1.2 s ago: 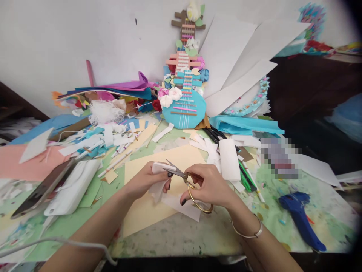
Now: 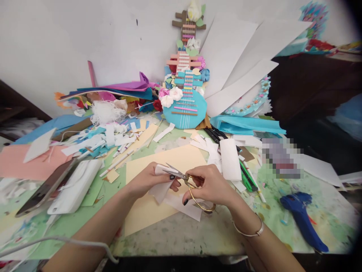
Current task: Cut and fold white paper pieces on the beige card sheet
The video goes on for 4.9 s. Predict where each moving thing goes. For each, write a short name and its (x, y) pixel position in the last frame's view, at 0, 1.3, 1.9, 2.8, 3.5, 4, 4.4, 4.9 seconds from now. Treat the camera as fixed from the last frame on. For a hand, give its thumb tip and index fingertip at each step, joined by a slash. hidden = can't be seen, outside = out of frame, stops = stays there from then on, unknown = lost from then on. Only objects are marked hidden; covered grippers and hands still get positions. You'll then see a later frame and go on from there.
gold-handled scissors: (188, 184) (189, 182) (187, 183) (187, 182) (187, 184) (186, 184) (186, 184) (189, 175)
left hand: (174, 179)/(179, 177) (173, 179)/(178, 180) (177, 183)/(182, 184) (176, 183)/(181, 184) (179, 187)/(183, 190) (179, 188)/(183, 193) (179, 188)/(182, 194) (178, 186)/(183, 191)
right hand: (180, 200)/(198, 189) (181, 197)/(198, 191) (179, 197)/(189, 190) (178, 199)/(186, 189) (177, 200)/(188, 190) (176, 201)/(186, 193) (177, 201)/(189, 193) (181, 183)/(192, 185)

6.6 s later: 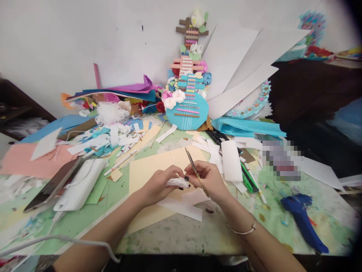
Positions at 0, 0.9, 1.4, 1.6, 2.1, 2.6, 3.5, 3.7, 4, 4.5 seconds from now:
gold-handled scissors: (196, 172) (190, 177) (208, 169) (206, 170) (201, 186) (199, 185) (199, 185) (198, 185) (199, 186) (198, 188)
folded white paper: (178, 183) (178, 184) (172, 176) (171, 175) (164, 176) (164, 178) (164, 178) (165, 178) (167, 179) (169, 180)
left hand: (181, 184)/(182, 178) (180, 186)/(184, 178) (180, 178)/(178, 173) (179, 177)/(179, 172) (173, 175)/(178, 172) (173, 176)/(179, 173) (174, 174)/(179, 172) (174, 175)/(179, 173) (174, 175)/(179, 175) (175, 176)/(180, 176)
right hand: (186, 178)/(186, 172) (181, 183)/(182, 174) (199, 175)/(196, 171) (197, 179)/(193, 174) (197, 201)/(197, 192) (195, 198)/(197, 191) (194, 197)/(200, 192) (194, 197)/(200, 192) (193, 199)/(200, 194) (193, 201)/(200, 195)

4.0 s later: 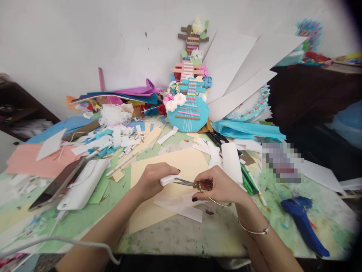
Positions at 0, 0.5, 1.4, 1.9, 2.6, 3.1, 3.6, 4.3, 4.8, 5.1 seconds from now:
gold-handled scissors: (199, 187) (198, 189) (197, 191) (197, 191) (200, 172) (199, 161) (206, 174) stops
folded white paper: (168, 180) (170, 180) (171, 182) (172, 183) (165, 171) (158, 167) (170, 174) (170, 169) (176, 176) (173, 176)
left hand: (175, 176)/(180, 176) (175, 176)/(180, 177) (176, 179)/(181, 179) (176, 179)/(182, 179) (173, 170)/(177, 168) (164, 158)/(165, 151) (171, 163)/(176, 158) (175, 166)/(175, 163) (180, 178)/(178, 170) (179, 172)/(177, 172)
right hand: (193, 200)/(200, 195) (193, 201)/(200, 196) (192, 205)/(199, 197) (192, 206)/(199, 197) (195, 180)/(198, 175) (205, 167)/(203, 162) (175, 182)/(180, 172) (185, 180)/(187, 175) (183, 180)/(183, 178) (181, 181)/(182, 178)

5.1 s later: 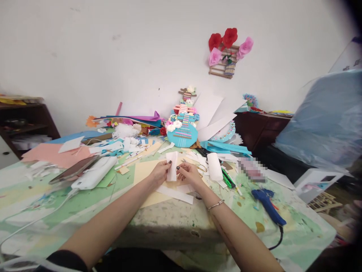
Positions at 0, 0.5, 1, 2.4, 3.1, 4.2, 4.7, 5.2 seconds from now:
gold-handled scissors: (197, 166) (197, 166) (197, 166) (197, 166) (197, 166) (192, 167) (193, 166) (183, 174)
folded white paper: (172, 166) (174, 170) (178, 168) (172, 181) (170, 169) (166, 159) (162, 158) (161, 160)
left hand: (176, 164)/(174, 165) (179, 162)/(179, 168) (174, 162)/(175, 162) (176, 165)/(174, 165) (169, 154)/(170, 154) (170, 159)/(170, 156) (167, 158)/(166, 154) (162, 154)/(162, 153)
right hand: (178, 167)/(178, 169) (176, 170)/(176, 172) (183, 166)/(181, 167) (175, 180)/(177, 185) (178, 180)/(172, 188) (196, 170)/(197, 171) (192, 167)/(192, 162) (189, 161)/(177, 182)

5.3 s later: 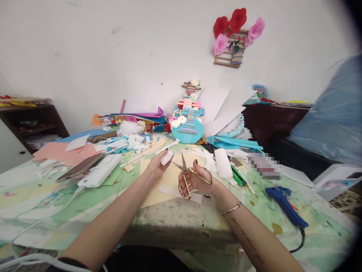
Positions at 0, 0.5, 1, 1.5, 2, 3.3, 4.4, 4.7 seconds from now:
left hand: (168, 151)/(167, 150) (170, 152)/(170, 152) (168, 151)/(169, 150) (173, 151)/(172, 150) (179, 158)/(178, 152) (177, 158)/(176, 151) (182, 163)/(182, 157) (181, 162)/(182, 154)
right hand: (195, 159)/(181, 181) (196, 158)/(180, 181) (199, 156)/(180, 177) (196, 157)/(180, 175) (195, 160)/(181, 171) (188, 167)/(181, 172) (191, 165)/(186, 166) (192, 165)/(187, 167)

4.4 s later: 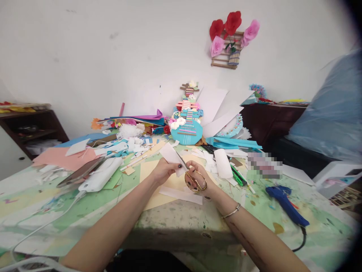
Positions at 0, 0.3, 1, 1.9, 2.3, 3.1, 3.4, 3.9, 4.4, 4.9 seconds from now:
gold-handled scissors: (191, 174) (191, 174) (192, 173) (191, 173) (192, 173) (193, 169) (208, 160) (207, 161) (204, 162) (197, 166)
folded white paper: (173, 158) (173, 158) (176, 163) (176, 165) (177, 166) (179, 168) (183, 163) (178, 157) (174, 152) (169, 147)
left hand: (182, 165)/(182, 159) (180, 164)/(182, 156) (177, 157)/(176, 155) (178, 160)/(178, 158) (180, 163)/(181, 159) (182, 164)/(182, 160) (187, 160)/(186, 157) (171, 159)/(168, 152) (164, 165)/(163, 161) (165, 147)/(164, 145)
right hand: (190, 167)/(186, 168) (191, 167)/(187, 168) (192, 167)/(186, 169) (191, 167)/(188, 168) (193, 166)/(187, 168) (193, 162)/(190, 164) (211, 150)/(205, 155) (210, 151)/(204, 155) (206, 152)/(200, 156) (199, 156)/(190, 162)

